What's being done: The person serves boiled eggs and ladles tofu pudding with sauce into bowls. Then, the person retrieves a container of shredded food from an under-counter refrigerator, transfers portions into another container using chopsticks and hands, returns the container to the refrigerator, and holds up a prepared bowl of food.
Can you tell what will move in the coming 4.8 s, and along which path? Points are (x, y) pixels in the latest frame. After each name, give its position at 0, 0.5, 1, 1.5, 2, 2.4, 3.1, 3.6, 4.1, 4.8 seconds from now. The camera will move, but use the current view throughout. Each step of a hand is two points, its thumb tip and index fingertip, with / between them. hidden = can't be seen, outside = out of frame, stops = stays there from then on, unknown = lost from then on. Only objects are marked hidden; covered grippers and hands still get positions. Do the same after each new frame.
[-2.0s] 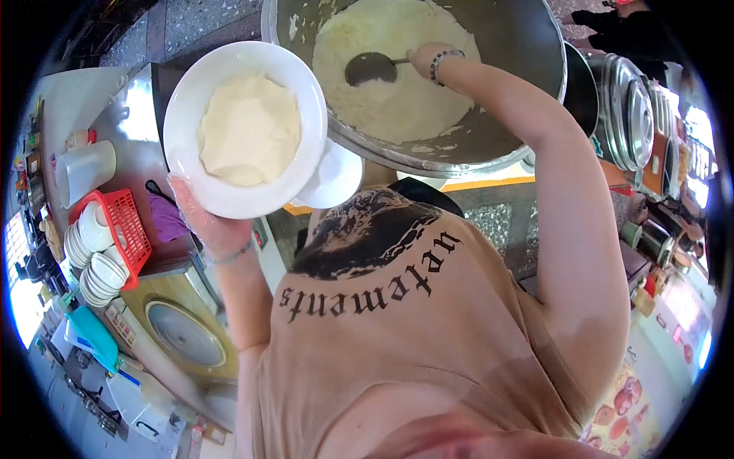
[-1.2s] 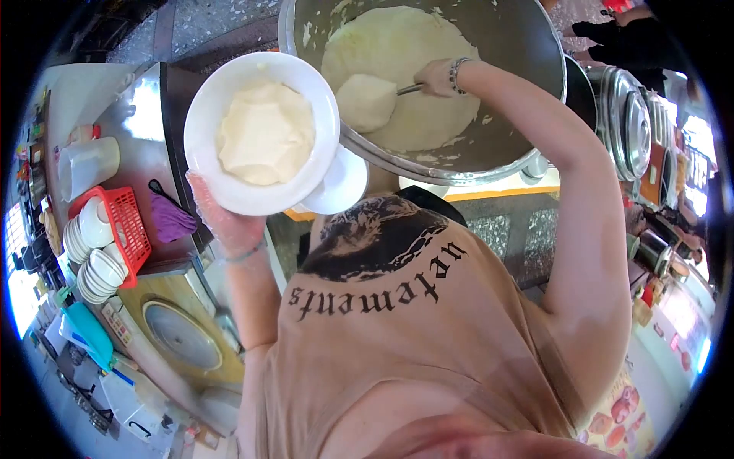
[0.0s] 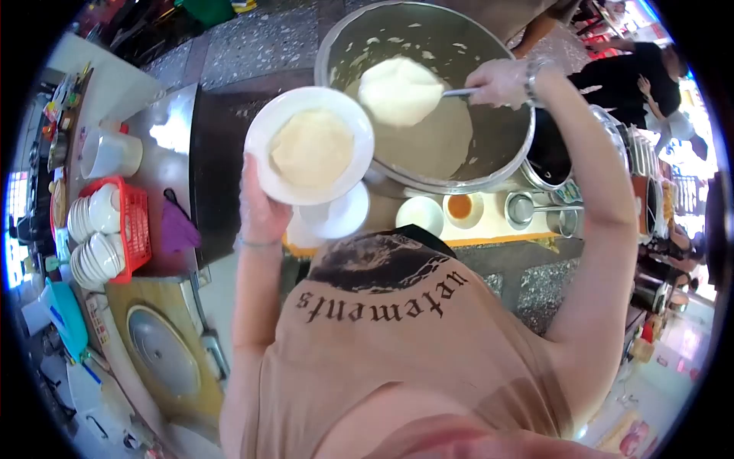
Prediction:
white bowl of tofu pudding: (310, 146) (329, 132) (320, 142) (295, 149) (290, 150) (290, 155) (293, 162) (306, 143) (328, 127) (359, 168)
shallow steel ladle: (404, 92) (355, 95) (370, 41) (390, 99) (369, 117) (370, 113) (347, 78) (323, 53) (434, 67) (382, 191)
left hand: (246, 155)/(275, 134) (268, 124)/(301, 106) (256, 144)/(288, 125) (229, 165)/(256, 143) (224, 168)/(249, 145) (223, 174)/(252, 149) (233, 171)/(260, 150) (242, 153)/(269, 129) (269, 127)/(295, 111) (307, 157)/(326, 141)
right hand: (476, 102)/(480, 102) (437, 86)/(442, 79) (454, 60)/(455, 47) (435, 117)/(436, 119) (408, 138)/(411, 137) (410, 134)/(418, 140) (425, 95)/(441, 98) (407, 83)/(411, 69) (489, 130)/(492, 117) (429, 200)/(428, 198)

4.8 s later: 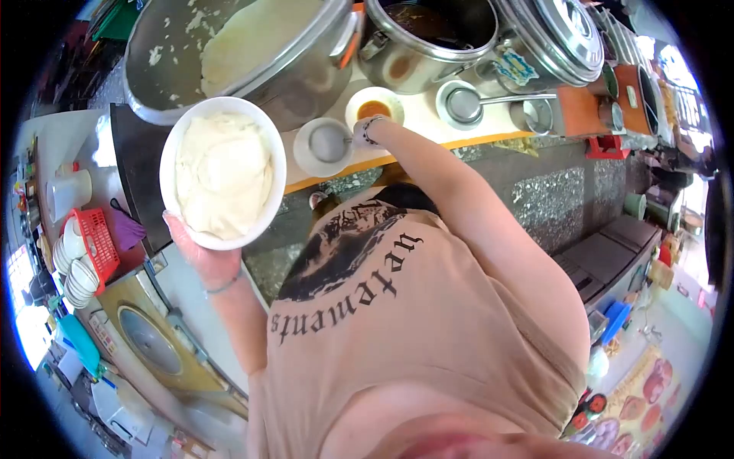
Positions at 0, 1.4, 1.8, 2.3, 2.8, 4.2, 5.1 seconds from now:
white bowl of tofu pudding: (224, 173) (140, 139) (136, 124) (137, 119) (178, 81) (632, 96) (552, 67)
shallow steel ladle: (329, 143) (233, 202) stops
black sauce ladle: hidden (172, 17) (107, 57) (112, 30) hidden hidden hidden
left hand: (153, 206)/(177, 164) (91, 178)/(121, 142) (92, 155)/(121, 122) (94, 149)/(120, 115) (113, 111)/(149, 79) (621, 53)/(617, 64) (530, 48)/(533, 51)
right hand: (373, 144)/(373, 141) (284, 17)/(326, 4) (179, 28)/(244, 2) (216, 43)/outside (331, 11)/(339, 6) (665, 105)/(644, 84) (591, 72)/(568, 62)

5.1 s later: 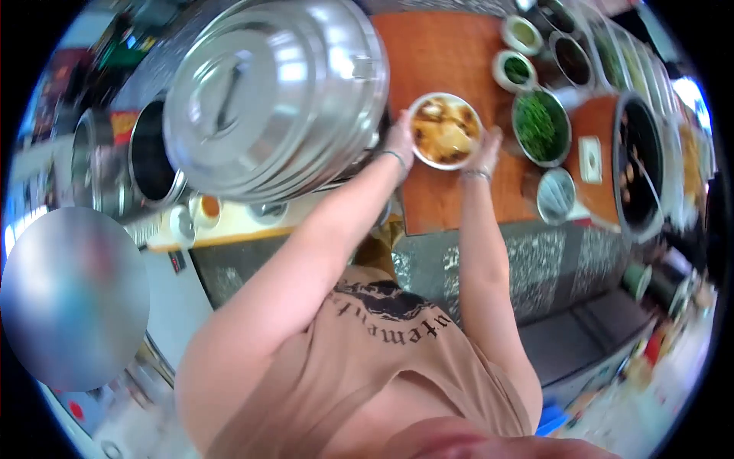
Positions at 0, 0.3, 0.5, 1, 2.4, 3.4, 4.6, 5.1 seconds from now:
white bowl of tofu pudding: (445, 131) (459, 137) stops
small steel pot lid: (243, 99) (243, 99) (244, 101) (168, 142) (251, 269) stops
clear serving tub of shredded food: hidden hidden hidden hidden hidden (632, 67) (620, 37) (624, 180)
pair of wooden chopsticks: hidden hidden hidden hidden hidden (628, 56) hidden (661, 167)
left hand: (404, 114)/(421, 114) (393, 225)/(414, 198) (248, 100)/(243, 64) (156, 141)/(153, 127) (584, 329)/(611, 309) (618, 75)/(607, 67) (648, 35)/(641, 27) (655, 259)/(652, 230)
right hand: (501, 133)/(476, 122) (509, 169)/(505, 158) (499, 186)/(495, 171) (422, 199)/(430, 180) (610, 320)/(606, 286) (698, 218)/(704, 208) unknown

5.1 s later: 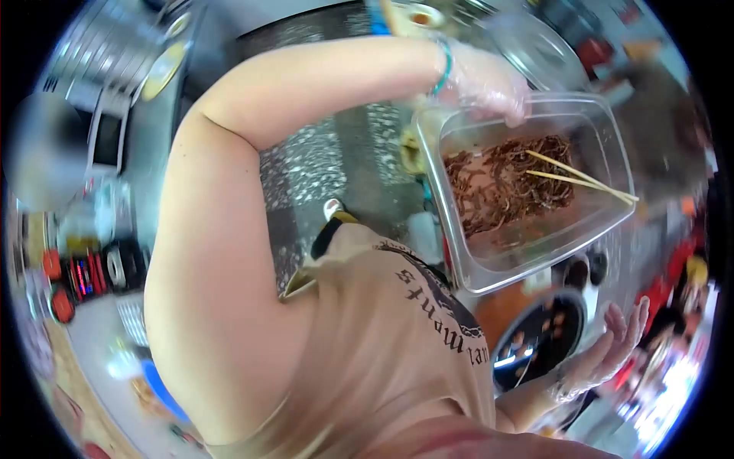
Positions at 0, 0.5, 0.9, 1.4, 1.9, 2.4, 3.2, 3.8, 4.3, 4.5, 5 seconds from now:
clear serving tub of shredded food: (525, 189) (238, 71) (174, 99) (150, 111) stops
pair of wooden chopsticks: (581, 179) (228, 43) (159, 98) (136, 115) stops
steel refrigerator door: hidden (222, 88) (222, 88) (222, 88) outside outside outside outside outside outside (151, 64)
large plastic storage box of shredded food: hidden hidden hidden hidden hidden hidden (214, 31) (222, 22) (205, 12) (197, 18) (158, 84)
plastic box lid with black handle: hidden hidden hidden hidden hidden hidden (208, 50) (231, 47) (231, 31) (227, 37) (202, 101)
left hand: (518, 135)/(524, 127) (176, 74)/(179, 69) (148, 77)/(148, 77) (131, 77)/(133, 83) (181, 16)/(184, 19) outside (215, 34)/(216, 34) (219, 26)/(220, 28) (203, 15)/(205, 17) (193, 22)/(195, 24) (153, 90)/(156, 93)
right hand: (616, 330)/(638, 309) outside (202, 6)/(205, 3) (169, 43)/(170, 44) outside/(208, 2) outside outside outside outside outside (164, 71)/(167, 74)

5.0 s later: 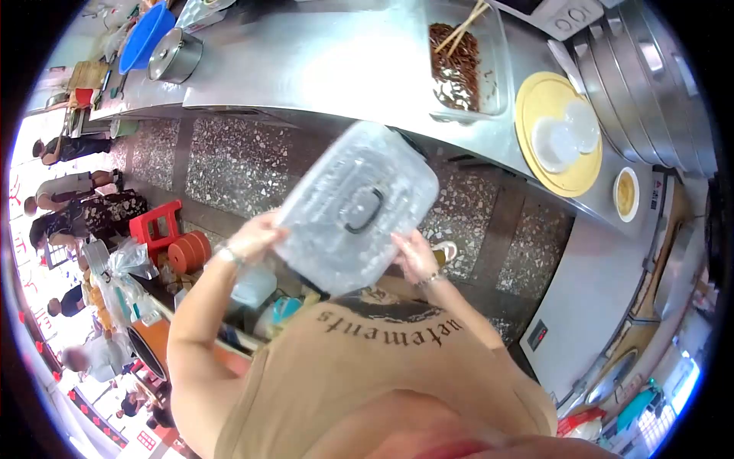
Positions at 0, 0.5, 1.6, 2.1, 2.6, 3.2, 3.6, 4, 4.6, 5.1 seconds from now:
large plastic storage box of shredded food: (356, 211) (286, 43) (206, 18) (198, 18) (239, 12) outside outside outside outside outside
plastic box lid with black handle: (358, 208) (314, 72) (311, 49) (232, 39) (223, 47) stops
handful of brown shredded food: hidden hidden hidden hidden hidden (275, 2) (282, 6) outside (426, 12) (419, 12)
left hand: (292, 235)/(299, 221) (217, 58)/(220, 68) (168, 56)/(170, 59) (134, 67)/(126, 68) (188, 53)/(187, 51) (215, 4)/(218, 3) outside outside (253, 3)/(259, 4) (282, 17)/(288, 18)
right hand: (395, 237)/(394, 228) (299, 57)/(305, 65) outside outside outside (258, 11)/outside (274, 10)/(284, 1) outside outside outside

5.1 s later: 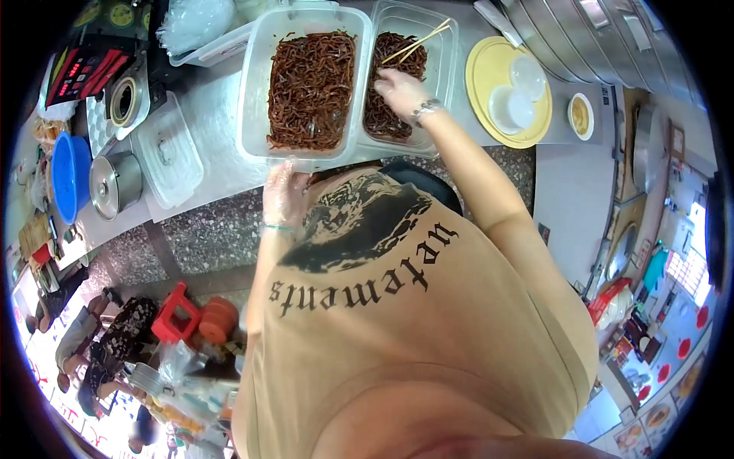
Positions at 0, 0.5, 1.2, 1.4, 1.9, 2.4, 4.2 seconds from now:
pair of wooden chopsticks: (415, 44) (415, 44) (415, 44) (415, 44) (412, 38) (415, 52) (404, 9)
large plastic storage box of shredded food: (306, 87) (294, 92) (270, 96) (268, 97) (300, 76) (385, 56) (459, 76)
left hand: (288, 164)/(289, 158) (243, 113)/(231, 116) (224, 130)/(219, 131) (228, 137)/(218, 137) (254, 117)/(245, 107) (306, 56)/(294, 45) (389, 25)/(385, 20)
right hand: (378, 80)/(380, 72) (302, 66)/(311, 51) (316, 60)/(309, 37) (428, 45)/(448, 20) (447, 33)/(447, 14) (460, 58)/(458, 54) (460, 19)/(457, 19)

